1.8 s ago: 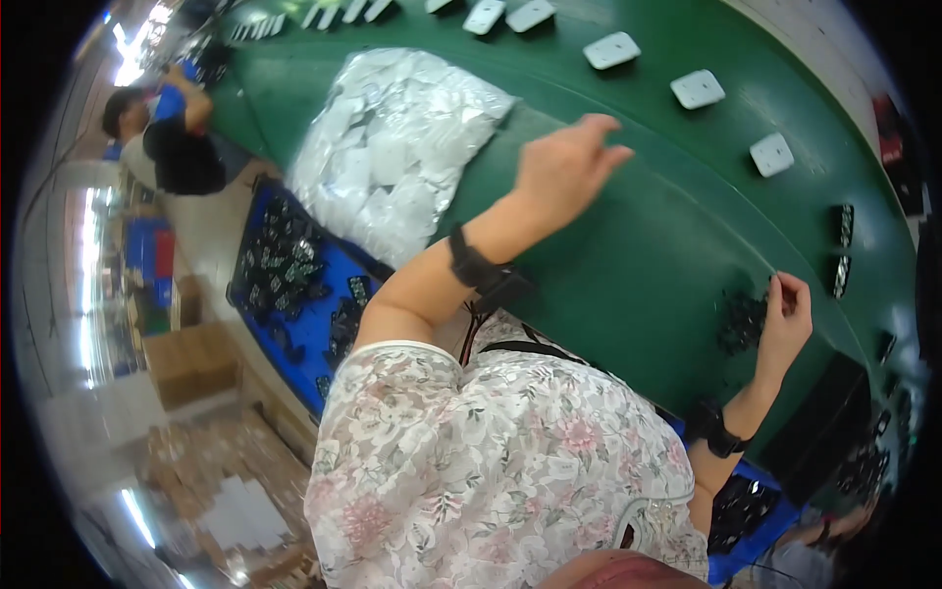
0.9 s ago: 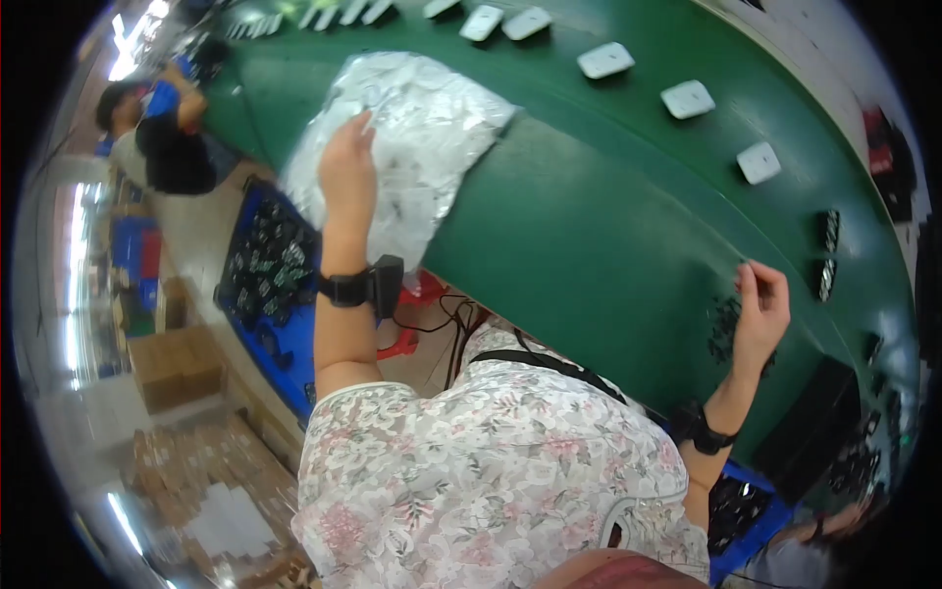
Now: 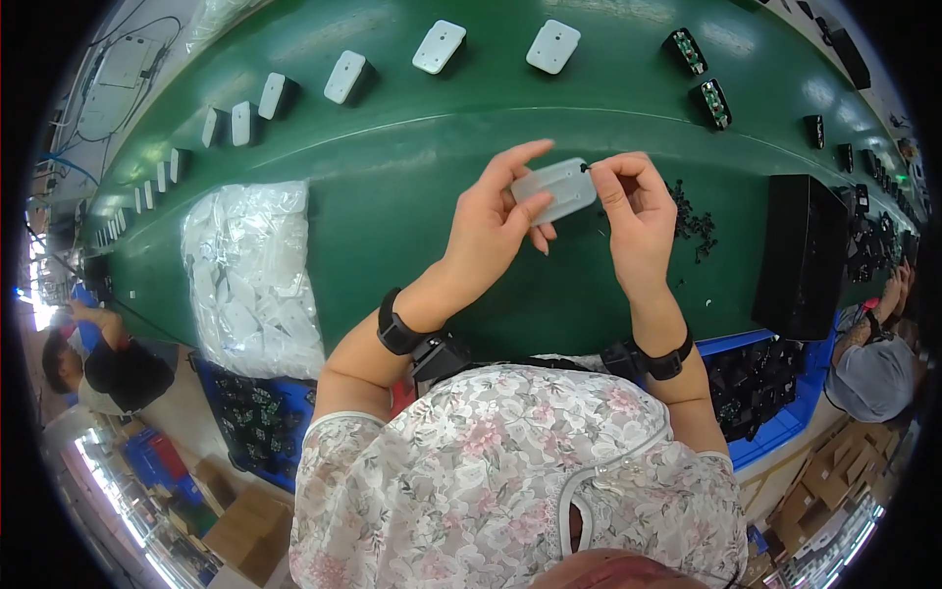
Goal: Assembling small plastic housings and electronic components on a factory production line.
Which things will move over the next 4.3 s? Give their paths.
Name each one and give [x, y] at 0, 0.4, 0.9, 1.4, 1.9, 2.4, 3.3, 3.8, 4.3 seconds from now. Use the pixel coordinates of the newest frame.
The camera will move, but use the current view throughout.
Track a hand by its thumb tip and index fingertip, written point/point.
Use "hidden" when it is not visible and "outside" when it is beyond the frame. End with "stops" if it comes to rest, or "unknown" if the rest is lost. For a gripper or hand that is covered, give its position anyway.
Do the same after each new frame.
translucent white plastic cover: [555, 190] [557, 182] [563, 174] [567, 178] [567, 191] [579, 184] [540, 154] hidden hidden
black housing with circuit board: [686, 52] [686, 52] [686, 52] [686, 52] [686, 52] [686, 52] [624, 119] [529, 159] [522, 149]
small black plastic pin: [584, 168] [565, 193] [564, 190] [559, 193] [565, 200] [562, 188] [544, 158] hidden hidden
left hand: [546, 199]/[550, 151] [551, 193]/[558, 186] [549, 199]/[549, 166] [554, 202]/[552, 182] [555, 200]/[550, 186] [544, 183]/[550, 168] [521, 174]/[532, 132] [483, 167]/[525, 134] [496, 183]/[527, 147]
right hand: [599, 171]/[600, 172] [578, 193]/[577, 197] [581, 198]/[584, 196] [575, 197]/[581, 196] [584, 197]/[598, 178] [573, 192]/[587, 185] [631, 137]/[638, 101] [560, 175]/[555, 138] [557, 182]/[544, 142]

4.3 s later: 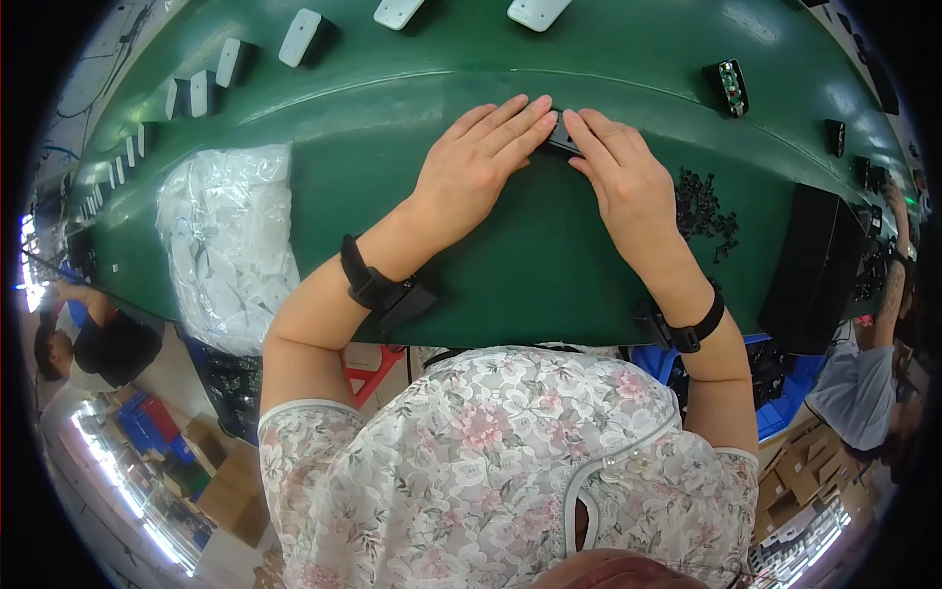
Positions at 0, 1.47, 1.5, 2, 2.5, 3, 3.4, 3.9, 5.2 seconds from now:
translucent white plastic cover: hidden hidden hidden hidden [431, 179] [614, 184] [617, 172] [612, 175] [543, 136]
black housing with circuit board: [730, 88] [730, 88] [730, 88] [730, 88] [730, 88] [730, 88] [730, 88] [730, 88] [711, 89]
small black plastic pin: hidden hidden hidden [706, 150] [619, 170] [619, 195] [602, 183] hidden [539, 126]
left hand: [510, 153]/[552, 117] [459, 169]/[429, 155] [417, 172]/[390, 164] [243, 254]/[221, 242] [394, 189]/[397, 155] [601, 199]/[622, 184] [586, 188]/[590, 168] [591, 188]/[587, 181] [546, 149]/[529, 100]
right hand: [581, 160]/[573, 115] [732, 169]/[734, 168] [733, 169]/[734, 165] [709, 157]/[705, 146] [632, 183]/[623, 172] [627, 203]/[625, 199] [618, 196]/[625, 198] [606, 192]/[617, 194] [701, 91]/[721, 63]

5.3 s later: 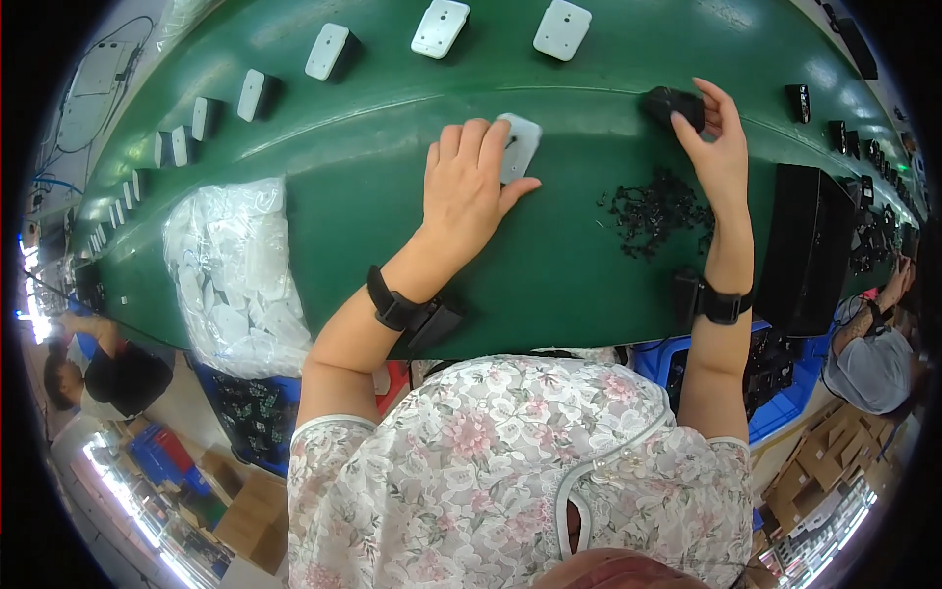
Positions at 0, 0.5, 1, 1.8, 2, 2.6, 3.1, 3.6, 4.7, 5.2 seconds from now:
translucent white plastic cover: [515, 147] [528, 173] [585, 124] [649, 72] [653, 41] [644, 47] stops
black housing with circuit board: [673, 109] [552, 163] [540, 162] [644, 97] [647, 66] hidden hidden hidden hidden hidden
translucent white plastic cover: hidden hidden hidden hidden hidden hidden hidden [241, 299] [575, 234] [569, 167]
small black plastic pin: hidden hidden hidden hidden hidden hidden [719, 198] [700, 159] [586, 162] [584, 187]
left hand: [521, 175]/[508, 127] [483, 170]/[523, 132] [478, 179]/[530, 146] [622, 71]/[613, 71] [637, 38]/[632, 51] [621, 81]/[601, 56] [375, 231]/[366, 219] [246, 319]/[227, 306] [586, 220]/[580, 196] [555, 200]/[572, 169]
right hand: [680, 117]/[699, 80] [576, 175]/[575, 138] [563, 178]/[550, 142] [729, 163]/[728, 149] [730, 204]/[736, 189] [701, 212]/[708, 210] [721, 192]/[724, 189] [708, 159]/[707, 158] [593, 175]/[600, 169] [603, 189]/[604, 192]

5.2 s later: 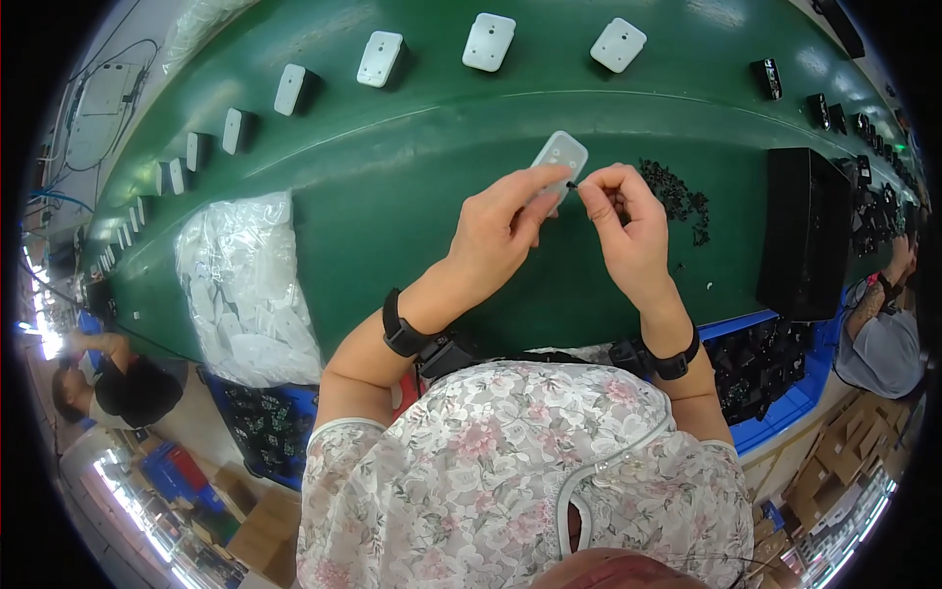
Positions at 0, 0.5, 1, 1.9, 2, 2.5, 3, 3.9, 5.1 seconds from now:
translucent white plastic cover: [556, 166] [564, 177] [571, 183] [579, 210] [579, 216] [497, 185] [473, 167] stops
black housing with circuit board: [767, 78] [767, 78] [767, 78] [767, 78] [767, 78] [767, 78] [724, 56] [577, 180] [577, 194]
small black plastic pin: [571, 184] [570, 190] [566, 198] [512, 186] [507, 185] [485, 181] [468, 164] stops
left hand: [545, 199]/[559, 168] [560, 205]/[561, 177] [563, 211]/[563, 198] [567, 222]/[565, 217] [564, 226]/[564, 220] [463, 167]/[473, 156] [475, 183]/[452, 135] [549, 165]/[559, 146] [562, 196]/[562, 154]
right hand: [590, 185]/[592, 187] [584, 199]/[586, 195] [581, 198]/[586, 195] [581, 216]/[601, 201] [581, 219]/[603, 206] [671, 82]/[694, 60] [740, 51]/[737, 51] [579, 196]/[596, 156] [585, 201]/[589, 184]

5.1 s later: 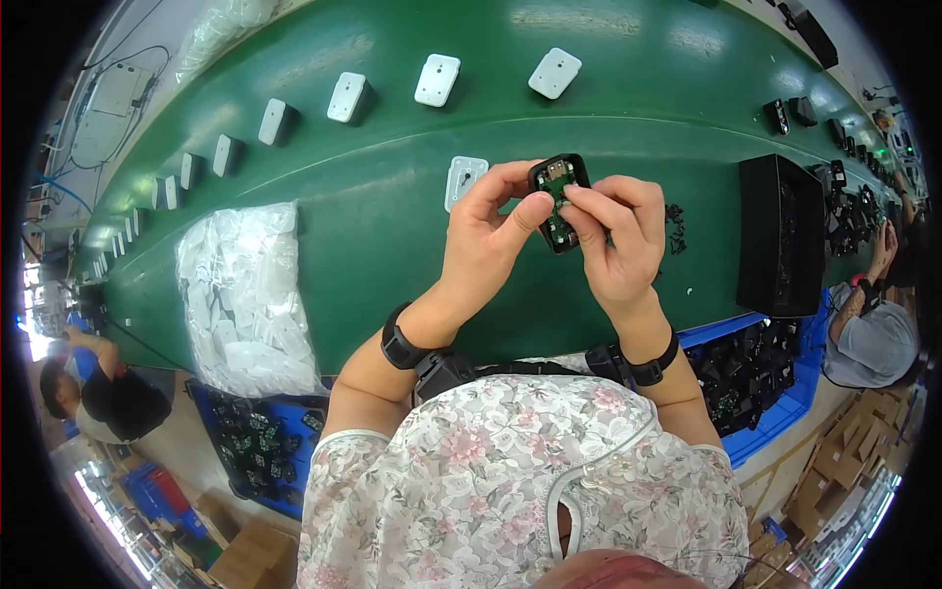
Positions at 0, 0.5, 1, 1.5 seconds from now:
black housing with circuit board: [562, 200] [563, 205] [565, 232] [545, 194]
left hand: [549, 200]/[548, 166] [553, 212]/[549, 166] [563, 238]/[563, 196] [504, 197]/[474, 140]
right hand: [569, 207]/[572, 189] [569, 208]/[580, 196] [576, 227]/[583, 175] [560, 209]/[558, 161]

